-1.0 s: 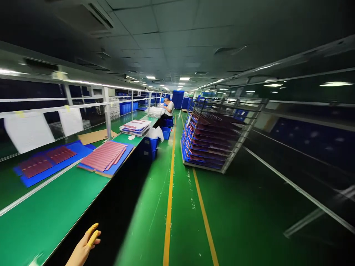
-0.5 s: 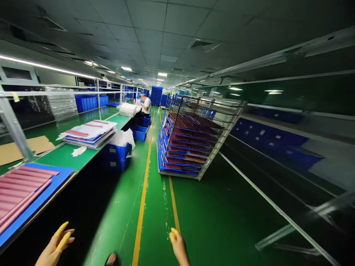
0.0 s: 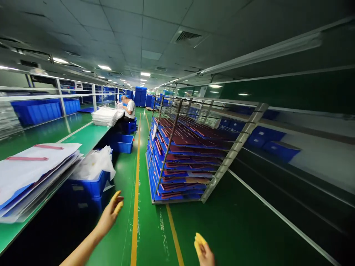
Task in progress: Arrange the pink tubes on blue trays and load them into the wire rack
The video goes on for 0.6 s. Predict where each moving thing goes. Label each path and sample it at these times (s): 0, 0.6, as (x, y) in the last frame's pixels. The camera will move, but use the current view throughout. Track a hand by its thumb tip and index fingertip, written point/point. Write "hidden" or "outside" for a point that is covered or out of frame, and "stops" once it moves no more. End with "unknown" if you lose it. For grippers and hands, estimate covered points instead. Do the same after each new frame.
left hand: (120, 203)/(118, 194) (134, 143)/(132, 141)

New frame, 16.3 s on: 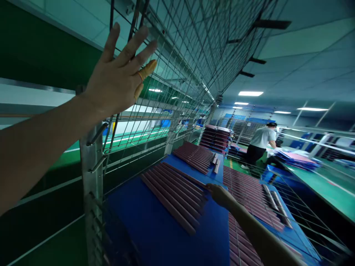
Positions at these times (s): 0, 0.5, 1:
hinged wire mesh shelf: (180, 66) (167, 59) (174, 46)
left hand: (148, 84)/(166, 59) (121, 76)/(114, 66) (129, 70)/(89, 8)

